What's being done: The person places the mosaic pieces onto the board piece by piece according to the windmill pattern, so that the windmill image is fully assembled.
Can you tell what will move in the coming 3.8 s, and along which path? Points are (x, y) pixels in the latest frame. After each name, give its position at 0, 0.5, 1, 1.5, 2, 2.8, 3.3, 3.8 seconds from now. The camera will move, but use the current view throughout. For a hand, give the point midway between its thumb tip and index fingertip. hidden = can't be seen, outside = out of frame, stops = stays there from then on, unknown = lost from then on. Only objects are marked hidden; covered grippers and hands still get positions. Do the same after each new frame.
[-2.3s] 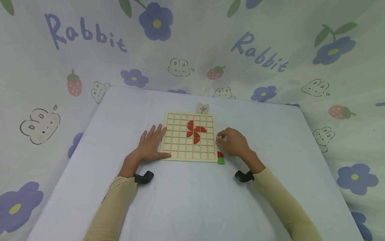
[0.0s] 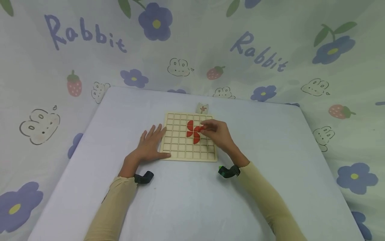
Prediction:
red quarter-circle tile: (203, 128) (185, 133) stops
right hand: (197, 129) (180, 132) (177, 133) (176, 135) (183, 134) (211, 137) (221, 144) (223, 145)

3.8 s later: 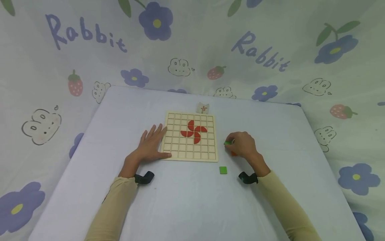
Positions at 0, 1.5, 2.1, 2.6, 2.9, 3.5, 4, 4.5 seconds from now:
green square tile: (228, 143) (188, 141) stops
orange square tile: (233, 154) (233, 154) (233, 154) (233, 154) (233, 153) (233, 153) (225, 150) (199, 149)
right hand: (223, 145) (184, 146) (185, 144) (194, 143) (210, 146) (231, 156) (223, 152) (195, 150)

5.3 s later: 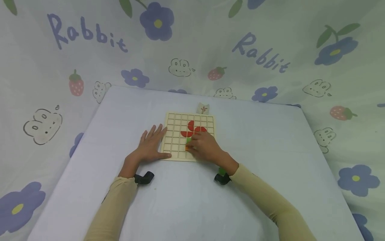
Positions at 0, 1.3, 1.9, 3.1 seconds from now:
green square tile: (222, 171) (224, 172) (223, 171) (189, 155)
right hand: (184, 150) (219, 170) (220, 176) (186, 159)

